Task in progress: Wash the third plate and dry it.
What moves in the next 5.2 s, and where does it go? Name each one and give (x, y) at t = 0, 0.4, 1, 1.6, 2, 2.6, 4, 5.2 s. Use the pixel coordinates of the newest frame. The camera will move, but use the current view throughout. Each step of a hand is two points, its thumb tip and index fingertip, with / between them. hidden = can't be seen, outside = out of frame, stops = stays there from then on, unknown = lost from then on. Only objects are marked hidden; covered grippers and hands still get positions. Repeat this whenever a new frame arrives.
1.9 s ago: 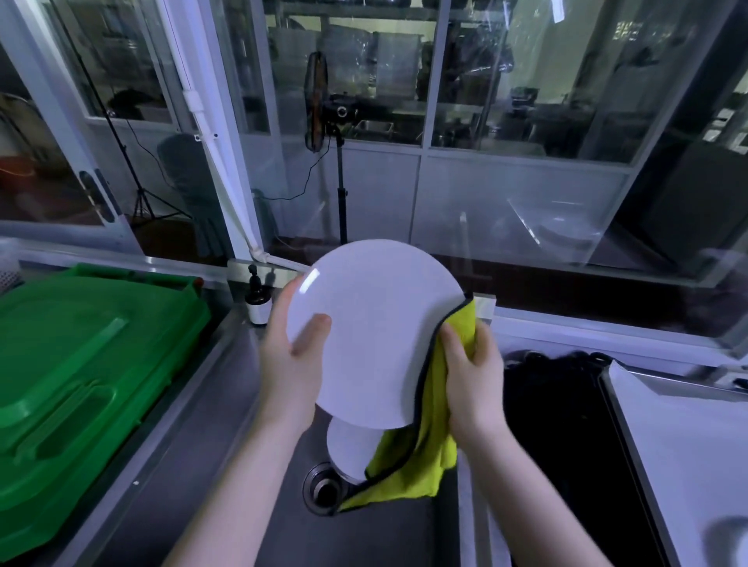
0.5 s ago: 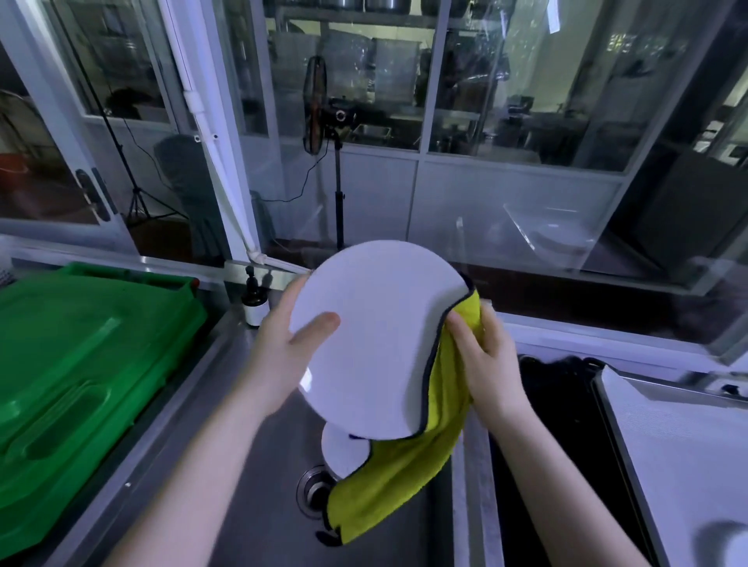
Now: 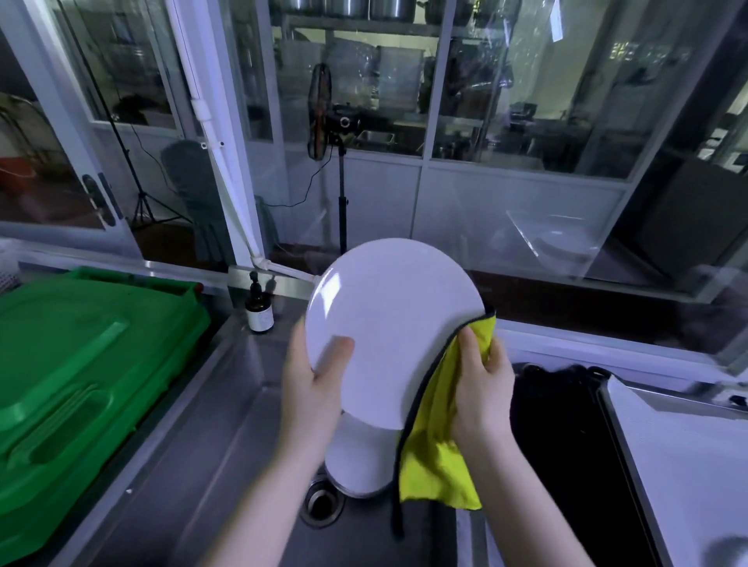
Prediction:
white round plate: (394, 333) (381, 377) (397, 326) (391, 344) (373, 400) (341, 352) (367, 372) (354, 372)
yellow and dark grey cloth: (438, 430) (468, 415) (424, 436) (435, 427) (452, 424) (386, 446) (359, 481) (396, 459)
left hand: (344, 337)/(336, 304) (366, 319)/(379, 284) (337, 306)/(336, 266) (324, 323)/(327, 302) (353, 322)/(366, 303) (340, 309)/(345, 323) (321, 356)/(312, 335) (315, 348)/(305, 326)
right hand: (465, 329)/(455, 337) (433, 315)/(445, 322) (466, 316)/(461, 319) (466, 330)/(461, 351) (408, 325)/(415, 329) (413, 400)/(390, 361) (347, 409)/(349, 355) (380, 325)/(382, 286)

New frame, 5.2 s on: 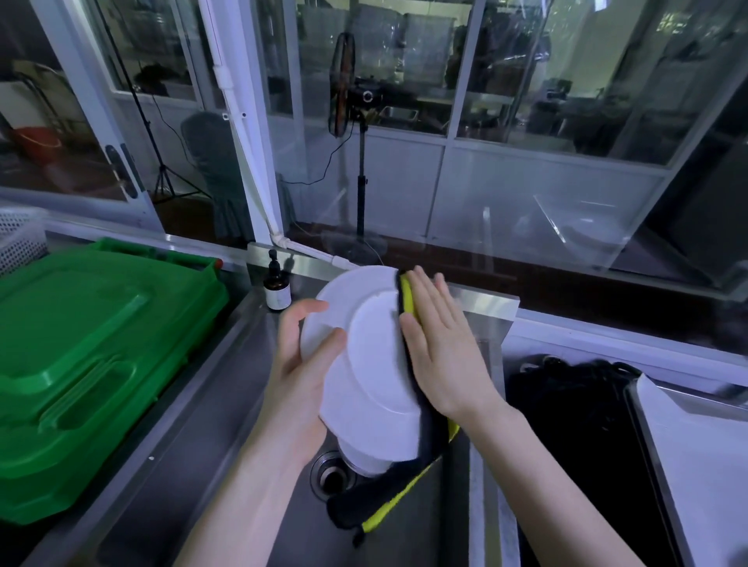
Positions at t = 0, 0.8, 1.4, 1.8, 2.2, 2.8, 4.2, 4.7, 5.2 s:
white round plate: (380, 360) (362, 331) (392, 325) (380, 338) (381, 368) (384, 380) (355, 332) (398, 338) (492, 346)
yellow and dark grey cloth: (418, 450) (400, 442) (451, 409) (435, 437) (443, 329) (450, 331) (419, 466) (460, 440) (511, 491)
left hand: (340, 334)/(330, 309) (309, 315)/(289, 298) (329, 307)/(326, 294) (324, 310)/(323, 292) (333, 307)/(310, 258) (359, 327)/(317, 277) (309, 313)/(283, 291) (341, 297)/(344, 294) (430, 332)/(434, 318)
right hand: (407, 312)/(409, 271) (427, 352)/(433, 301) (344, 364)/(351, 308) (440, 304)/(449, 256) (336, 364)/(309, 324) (350, 342)/(329, 300) (479, 378)/(464, 355) (476, 346)/(466, 328) (550, 377)/(546, 408)

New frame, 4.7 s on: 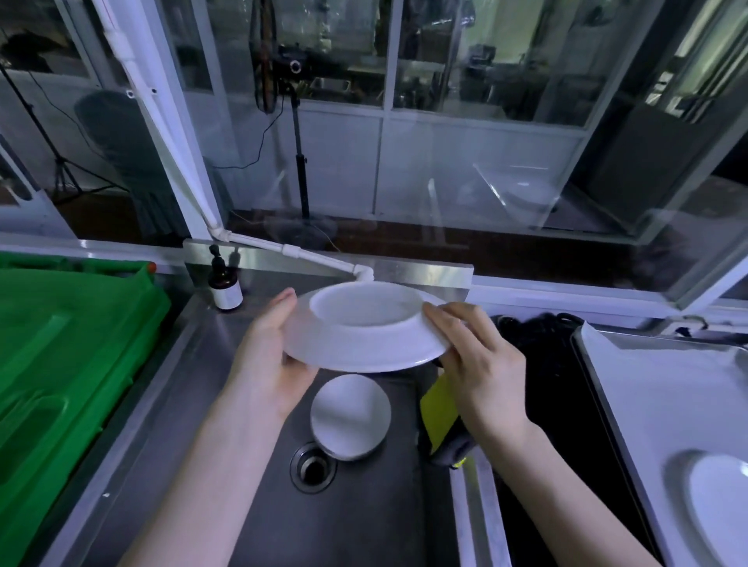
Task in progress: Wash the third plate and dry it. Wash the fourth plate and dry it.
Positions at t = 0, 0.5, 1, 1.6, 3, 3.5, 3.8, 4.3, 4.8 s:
white round plate: (367, 326) (459, 322) (667, 421) outside (747, 521) stops
yellow and dark grey cloth: (442, 419) (492, 455) outside outside outside (566, 518) (449, 457) (377, 436) (371, 452)
left hand: (300, 291)/(303, 287) (397, 314)/(400, 300) (583, 387)/(574, 360) (694, 486)/(700, 460) outside (549, 463)/(571, 467) (404, 412)/(414, 411) (313, 419)/(312, 410) (312, 420)/(314, 408)
right hand: (446, 323)/(434, 306) (515, 342)/(514, 371) outside outside outside (567, 543)/(567, 482) (451, 435)/(459, 433) (366, 397)/(367, 404) (378, 416)/(388, 414)

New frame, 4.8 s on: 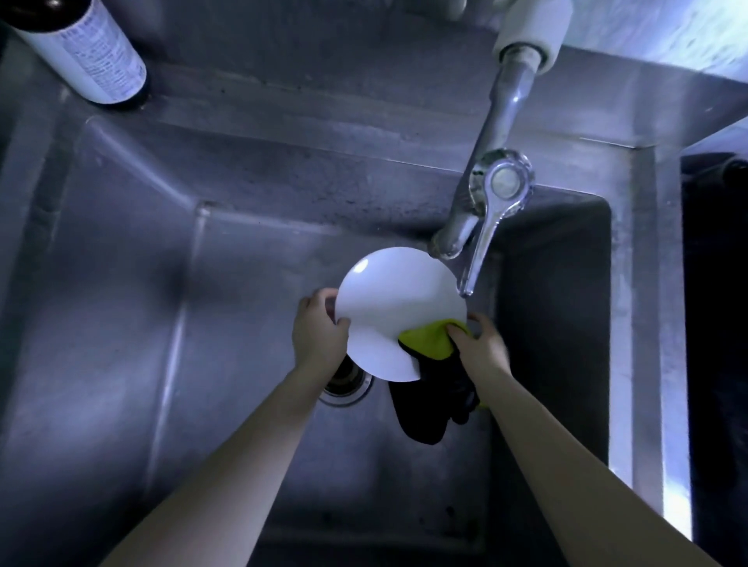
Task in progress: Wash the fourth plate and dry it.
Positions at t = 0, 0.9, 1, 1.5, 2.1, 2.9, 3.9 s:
white round plate: (400, 313) (415, 450) (419, 482) hidden hidden hidden hidden
yellow and dark grey cloth: (432, 374) (588, 519) outside hidden hidden hidden hidden
left hand: (340, 322)/(342, 300) (329, 436)/(331, 404) (309, 481)/(306, 439) unknown
right hand: (449, 323)/(462, 315) (678, 442)/(650, 485) outside unknown

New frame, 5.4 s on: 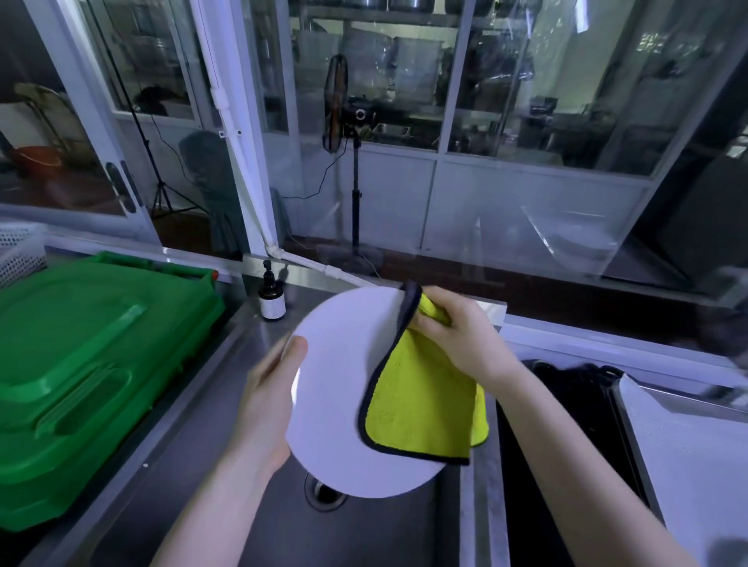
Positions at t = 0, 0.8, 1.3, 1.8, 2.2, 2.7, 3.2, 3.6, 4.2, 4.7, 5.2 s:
white round plate: (380, 392) (377, 351) (382, 405) (386, 394) (384, 363) (382, 377) (394, 351) (392, 383) (394, 384) (385, 405) (391, 375)
yellow and dark grey cloth: (425, 392) (395, 421) (437, 416) (432, 405) (421, 403) (420, 422) (411, 406) (436, 395) (432, 415) (437, 420) (424, 418)
left hand: (300, 336)/(321, 327) (300, 339)/(317, 327) (338, 325)/(347, 308) (343, 339)/(350, 317) (331, 336)/(337, 321) (340, 326)/(346, 311) (335, 340)/(322, 329) (357, 326)/(365, 320) (351, 324)/(357, 319) (374, 336)/(381, 309) (345, 320)/(349, 326)
right hand: (406, 314)/(404, 304) (434, 357)/(435, 347) (424, 332)/(418, 330) (413, 319)/(418, 319) (442, 326)/(441, 314) (439, 345)/(435, 331) (458, 333)/(448, 326) (419, 309)/(421, 314) (439, 327)/(432, 311) (418, 341)/(413, 337) (440, 327)/(435, 319)

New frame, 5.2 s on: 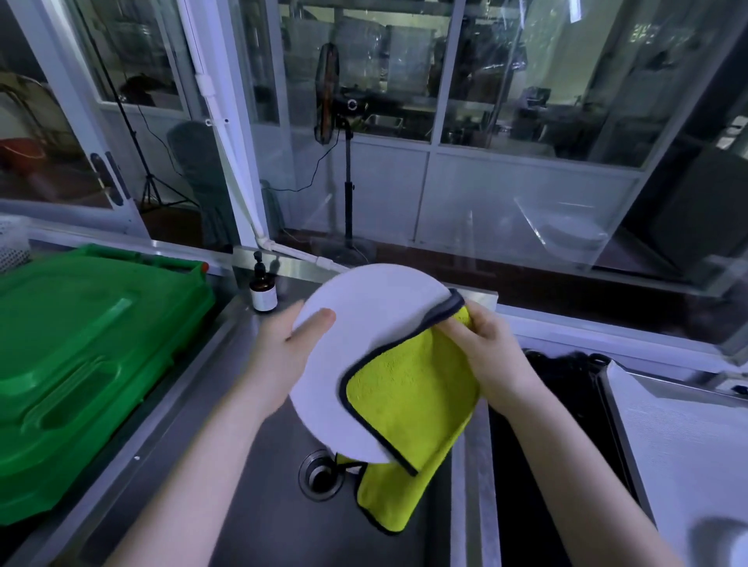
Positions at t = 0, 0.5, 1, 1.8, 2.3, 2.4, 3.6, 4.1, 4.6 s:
white round plate: (380, 362) (384, 339) (368, 401) (375, 370) (380, 371) (368, 394) (353, 350) (363, 359) (366, 339)
yellow and dark grey cloth: (413, 403) (398, 395) (417, 414) (416, 391) (415, 398) (412, 405) (397, 426) (384, 387) (391, 364)
left hand: (333, 308)/(337, 314) (315, 323)/(323, 309) (364, 321)/(378, 307) (345, 305)/(335, 271) (345, 308)/(355, 298) (364, 321)/(374, 309) (330, 301)/(334, 312) (336, 353)/(335, 319) (326, 331)/(330, 297)
right hand: (429, 313)/(423, 306) (448, 322)/(436, 315) (398, 329)/(394, 330) (417, 307)/(411, 307) (417, 306)/(413, 302) (396, 324)/(393, 321) (415, 386)/(403, 360) (351, 397)/(349, 361) (346, 375)/(341, 331)

